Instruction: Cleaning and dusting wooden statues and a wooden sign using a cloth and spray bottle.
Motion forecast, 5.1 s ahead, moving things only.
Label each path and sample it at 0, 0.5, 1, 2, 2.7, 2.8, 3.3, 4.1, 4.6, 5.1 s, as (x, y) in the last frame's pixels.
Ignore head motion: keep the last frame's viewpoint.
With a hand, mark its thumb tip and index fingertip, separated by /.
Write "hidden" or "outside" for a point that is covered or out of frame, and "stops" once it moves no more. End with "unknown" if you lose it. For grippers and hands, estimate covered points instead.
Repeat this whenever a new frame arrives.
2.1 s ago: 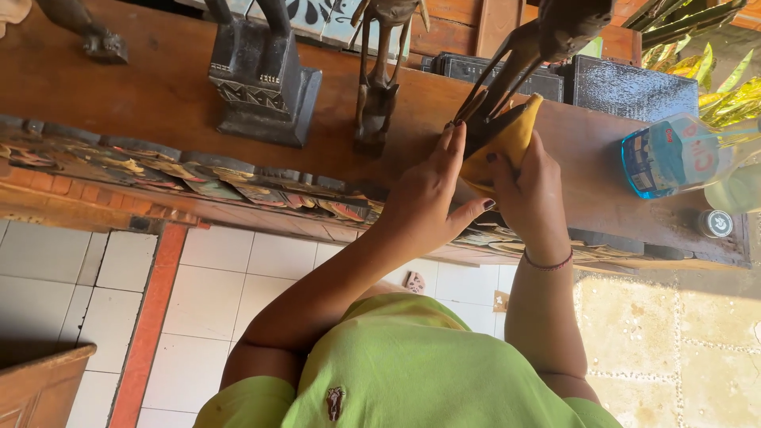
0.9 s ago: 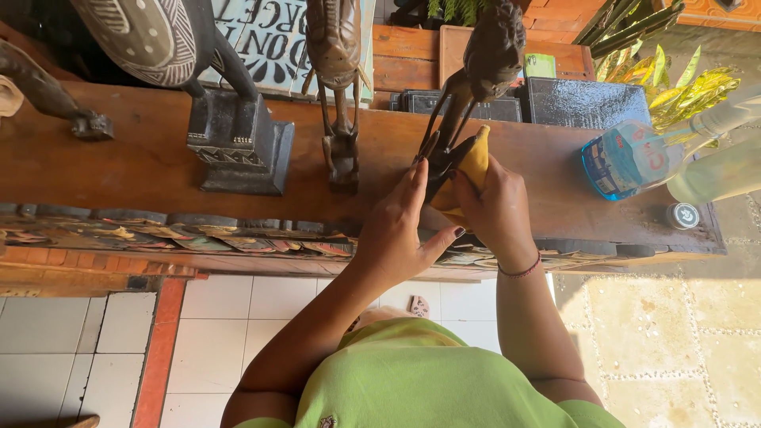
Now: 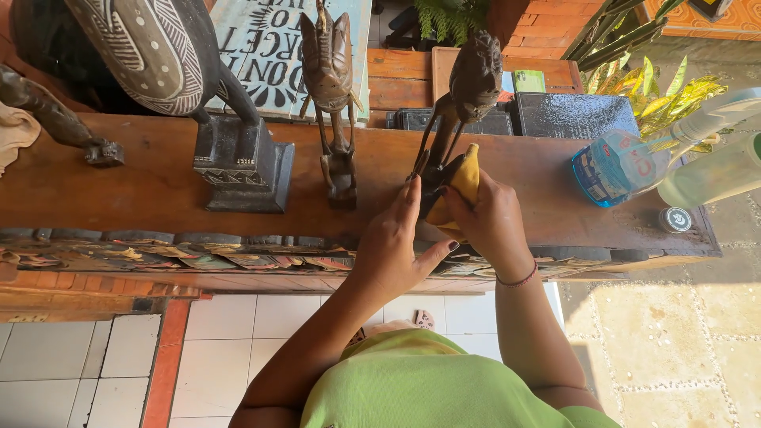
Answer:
yellow cloth: (461, 181) (495, 181) (476, 276) outside outside outside outside hidden hidden hidden
left hand: (449, 243)/(413, 177) (437, 258)/(409, 188) (437, 318)/(440, 265) outside outside outside outside unknown
right hand: (446, 189)/(452, 181) (512, 191)/(519, 176) (500, 279)/(492, 266) outside outside outside outside unknown

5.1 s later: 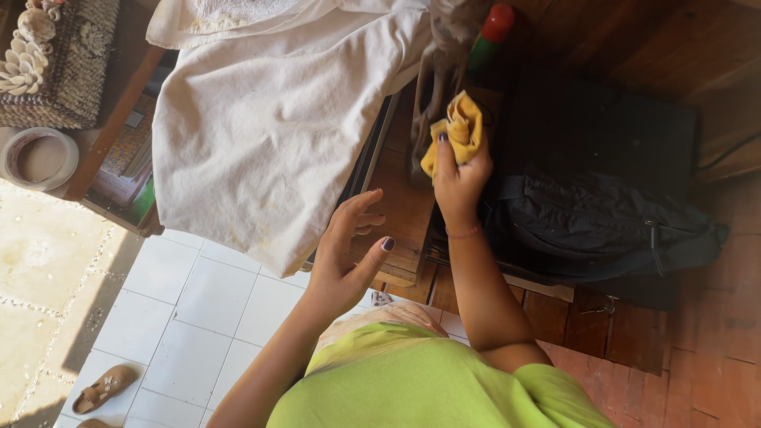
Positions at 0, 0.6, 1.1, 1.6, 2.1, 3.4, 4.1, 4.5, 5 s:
yellow cloth: (455, 134) (441, 202) (383, 181) (390, 188) (395, 211) outside outside outside outside
slender carved wooden statue with dotted chest: (438, 83) (366, 161) (365, 188) (372, 193) (353, 198) outside outside outside outside
left hand: (391, 243)/(378, 194) (386, 225)/(373, 193) (368, 239)/(366, 204) (375, 255)/(370, 211) (370, 262)/(357, 209) outside outside outside outside
right hand: (444, 139)/(458, 116) (440, 223)/(454, 162) (420, 198)/(383, 178) (412, 205)/(384, 187) (398, 239)/(395, 212) outside outside outside outside

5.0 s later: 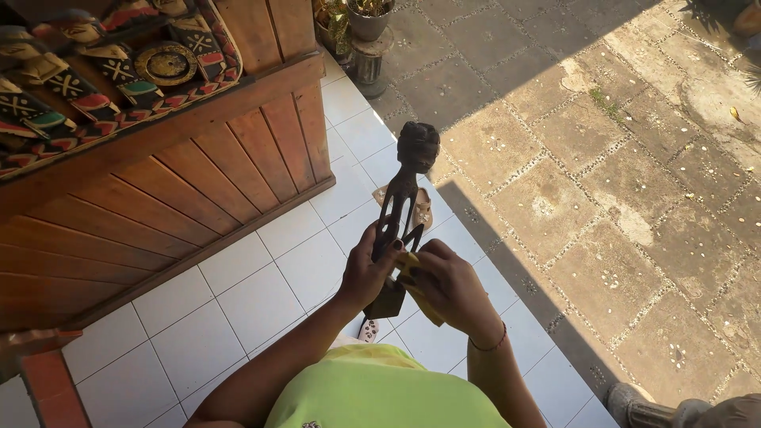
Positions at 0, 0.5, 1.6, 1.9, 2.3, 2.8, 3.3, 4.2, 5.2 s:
yellow cloth: (416, 279) hidden (230, 143) (215, 117) (222, 4) outside outside outside outside
slender carved wooden statue with dotted chest: (398, 214) (420, 197) (219, 77) (183, 47) outside outside outside outside outside
left hand: (400, 244)/(395, 225) (424, 231)/(412, 210) (233, 108)/(217, 89) (197, 80)/(183, 63) outside outside outside outside outside
right hand: (410, 280)/(403, 269) (406, 282)/(404, 272) (220, 159)/(214, 117) (230, 130)/(212, 110) (229, 18)/outside outside (207, 13)/outside (200, 4)/outside outside

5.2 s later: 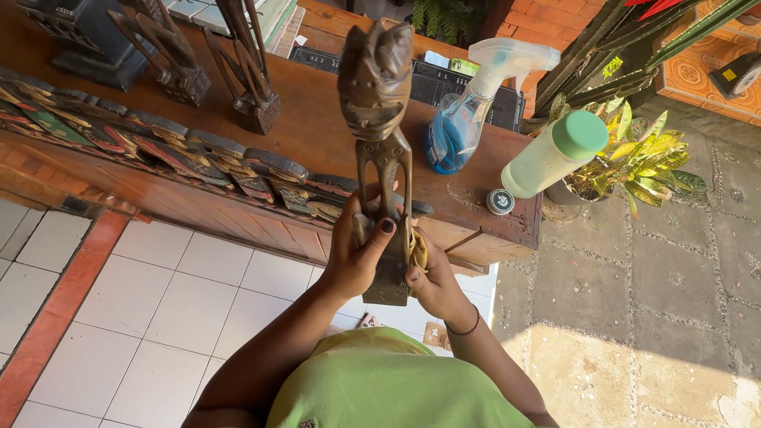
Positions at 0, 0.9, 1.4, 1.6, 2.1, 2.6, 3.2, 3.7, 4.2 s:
yellow cloth: (416, 250) (409, 247) (415, 244) (405, 253) (408, 245) (418, 244) (446, 240) (420, 220) (400, 156)
slender carved wooden statue with dotted chest: (383, 172) (383, 158) (387, 159) (378, 157) (366, 151) (345, 145) (390, 132) (356, 82) (363, 41)
left hand: (391, 222)/(388, 184) (388, 209)/(380, 180) (391, 211)/(379, 177) (382, 206)/(373, 178) (376, 202)/(367, 175) (366, 187)/(357, 155) (401, 181)/(396, 146) (362, 134)/(350, 95) (355, 93)/(343, 53)
right hand: (408, 273)/(394, 221) (408, 251)/(396, 234) (414, 246)/(406, 217) (406, 256)/(400, 232) (409, 247)/(408, 222) (417, 248)/(413, 230) (443, 245)/(440, 226) (430, 215)/(422, 192) (411, 139)/(398, 106)

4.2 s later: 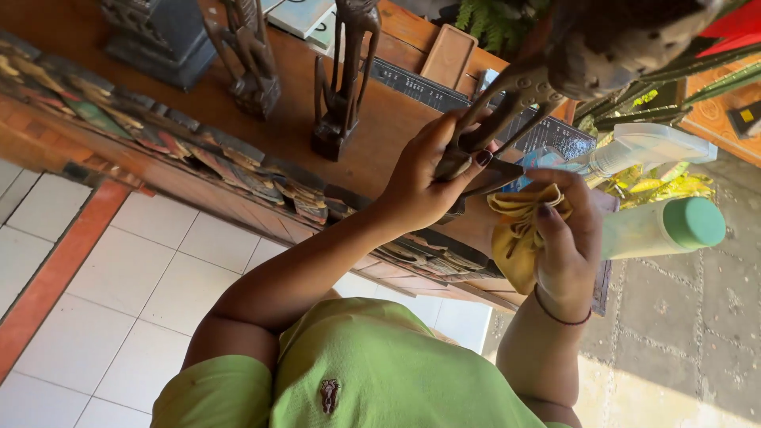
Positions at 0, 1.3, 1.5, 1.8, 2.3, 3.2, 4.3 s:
yellow cloth: (523, 232) (481, 172) (475, 165) (467, 164) (484, 180) (443, 161) (442, 176)
slender carved wooden statue with dotted chest: (517, 107) (469, 108) (461, 105) (454, 105) (445, 110) (441, 89) (439, 95)
left hand: (487, 158)/(489, 115) (437, 148)/(439, 94) (433, 146)/(435, 94) (432, 151)/(439, 101) (421, 147)/(428, 109) (427, 150)/(432, 109) (430, 152)/(431, 110)
right hand: (540, 216)/(530, 178) (472, 148)/(488, 120) (464, 144)/(479, 115) (456, 144)/(473, 112) (473, 141)/(495, 112) (444, 183)/(442, 169) (444, 187)/(441, 174)

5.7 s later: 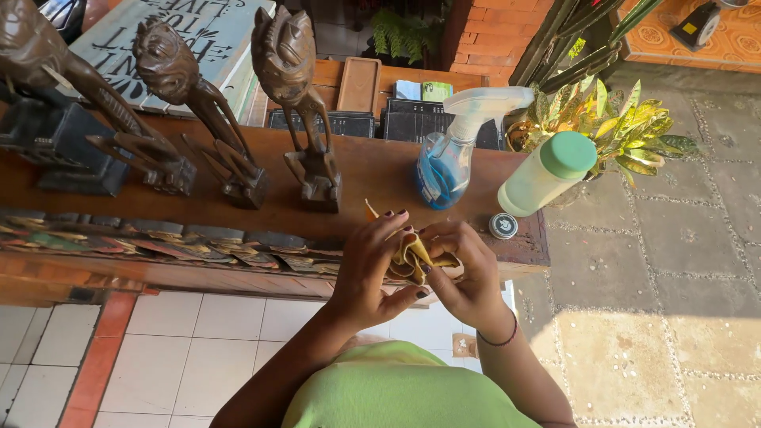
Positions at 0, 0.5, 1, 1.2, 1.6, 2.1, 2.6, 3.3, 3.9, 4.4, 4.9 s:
yellow cloth: (413, 253) (424, 261) (428, 284) (366, 333) outside outside outside outside hidden hidden hidden
left hand: (423, 282)/(406, 228) (422, 288)/(427, 248) (437, 315)/(440, 288) (383, 356)/(371, 333) outside outside outside outside unknown
right hand: (428, 265)/(434, 254) (463, 286)/(453, 262) (426, 315)/(448, 283) (370, 358)/(388, 323) outside outside outside outside unknown

